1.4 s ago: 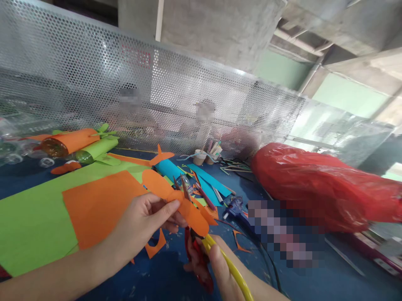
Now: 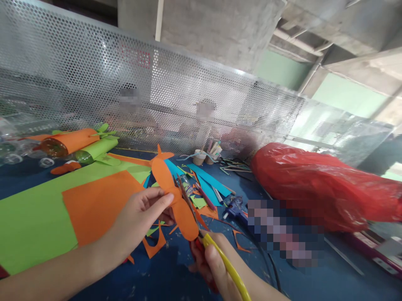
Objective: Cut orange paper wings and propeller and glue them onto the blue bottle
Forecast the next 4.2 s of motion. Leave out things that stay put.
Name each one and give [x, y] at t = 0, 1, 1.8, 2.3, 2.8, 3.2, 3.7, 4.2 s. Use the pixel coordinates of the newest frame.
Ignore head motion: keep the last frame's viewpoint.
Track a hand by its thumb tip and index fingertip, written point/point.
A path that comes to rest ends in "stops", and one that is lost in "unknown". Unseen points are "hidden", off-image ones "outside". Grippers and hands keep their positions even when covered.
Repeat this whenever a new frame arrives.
orange paper propeller: [175, 196] [173, 194] [172, 194] [172, 194] [173, 194] [168, 195] [176, 211] [183, 209]
scissors with yellow and red handles: [202, 239] [200, 238] [200, 239] [199, 237] [203, 223] [196, 228] [191, 254] [191, 254]
left hand: [178, 194]/[177, 206] [178, 194]/[181, 198] [176, 191]/[177, 201] [176, 190]/[177, 201] [175, 192]/[176, 202] [173, 193]/[171, 194] [177, 210]/[175, 214] [178, 218]/[178, 216]
right hand: [208, 241]/[199, 264] [202, 240]/[200, 263] [199, 240]/[201, 261] [199, 238]/[202, 260] [188, 223]/[202, 243] [197, 231]/[199, 225] [197, 214]/[193, 218] [200, 208]/[199, 210]

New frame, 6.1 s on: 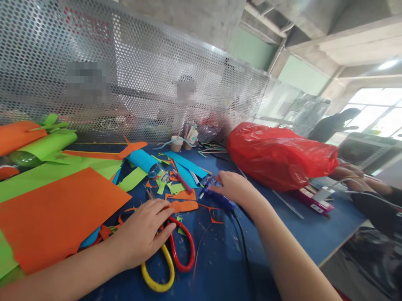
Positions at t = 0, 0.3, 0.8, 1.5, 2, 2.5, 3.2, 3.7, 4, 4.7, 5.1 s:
blue hot glue gun: [214, 188] [212, 188] [201, 184] [197, 195] [198, 197] [198, 198] [198, 198] [197, 197] [196, 198] stops
right hand: [210, 187]/[214, 184] [212, 192]/[211, 187] [193, 193]/[201, 199] [188, 204]/[201, 214] [190, 205]/[200, 214] [190, 208]/[201, 216] [190, 207]/[203, 217] [189, 206]/[210, 216] [188, 206]/[210, 220] stops

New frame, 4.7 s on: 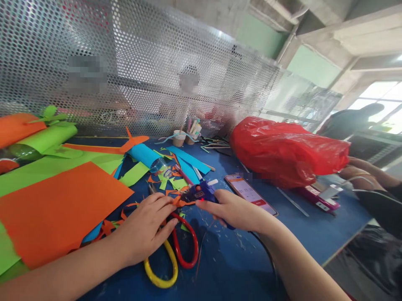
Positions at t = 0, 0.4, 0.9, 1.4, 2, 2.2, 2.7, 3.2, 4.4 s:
blue hot glue gun: [202, 192] [201, 192] [208, 189] [208, 172] [207, 177] stops
left hand: [177, 221]/[178, 210] [177, 221]/[178, 208] [176, 219]/[178, 208] [163, 178]/[171, 173] [166, 169]/[173, 159] stops
right hand: [194, 201]/[216, 216] [193, 201]/[217, 219] [198, 198]/[217, 213] [204, 172]/[197, 190] [199, 180]/[198, 193] [196, 181]/[197, 194] [194, 183]/[199, 198] stops

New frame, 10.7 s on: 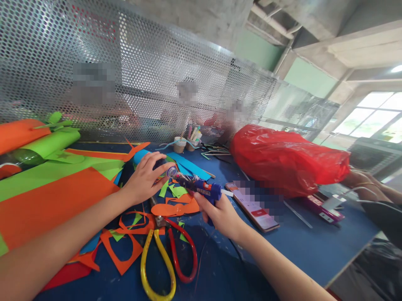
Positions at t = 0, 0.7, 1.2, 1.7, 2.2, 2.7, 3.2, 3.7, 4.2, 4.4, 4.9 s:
orange paper propeller: [175, 209] [175, 209] [175, 209] [175, 209] [175, 209] [175, 209] [174, 206] [167, 201] [166, 191] stops
blue hot glue gun: [203, 188] [203, 187] [205, 203] [206, 199] [217, 187] [209, 198] [211, 195] stops
left hand: [168, 176]/[175, 165] [167, 175]/[174, 165] [167, 178]/[174, 168] [169, 184]/[177, 174] [168, 187]/[176, 180] [168, 180]/[175, 170] [167, 178]/[172, 168] [168, 182]/[177, 172] [165, 190]/[179, 179] [166, 190]/[179, 180] [163, 198]/[179, 178]
right hand: [193, 193]/[202, 208] [193, 192]/[200, 205] [199, 210]/[224, 229] [198, 205]/[221, 227] [207, 196]/[214, 206] [215, 212]/[217, 203] [186, 211]/[186, 207] [185, 194]/[183, 196] [176, 191]/[181, 192] [178, 190]/[182, 191] [178, 188]/[182, 189]

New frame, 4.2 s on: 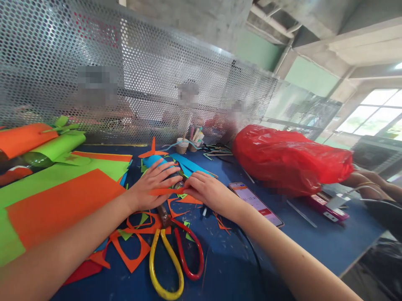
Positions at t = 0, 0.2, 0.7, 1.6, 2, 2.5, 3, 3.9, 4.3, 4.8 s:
orange paper propeller: [175, 191] [174, 190] [176, 191] [175, 195] [168, 205] [173, 202] [172, 204] [171, 207] [170, 208] [172, 205]
blue paper-wrapped bottle airplane: [159, 167] [158, 167] [159, 167] [158, 167] [159, 173] [159, 174] [162, 173] stops
left hand: [170, 191]/[183, 180] [171, 190]/[183, 180] [168, 198]/[183, 179] [168, 191]/[178, 174] [150, 188]/[151, 191] [167, 202]/[167, 191] [166, 205]/[169, 198] [168, 206]/[171, 202] [170, 209]/[171, 204] [168, 207]/[173, 201]
right hand: [181, 191]/[185, 192] [182, 191]/[186, 191] [183, 189]/[187, 190] [175, 195]/[181, 191] [174, 207]/[178, 199] [174, 203]/[176, 200] [173, 206]/[176, 204] stops

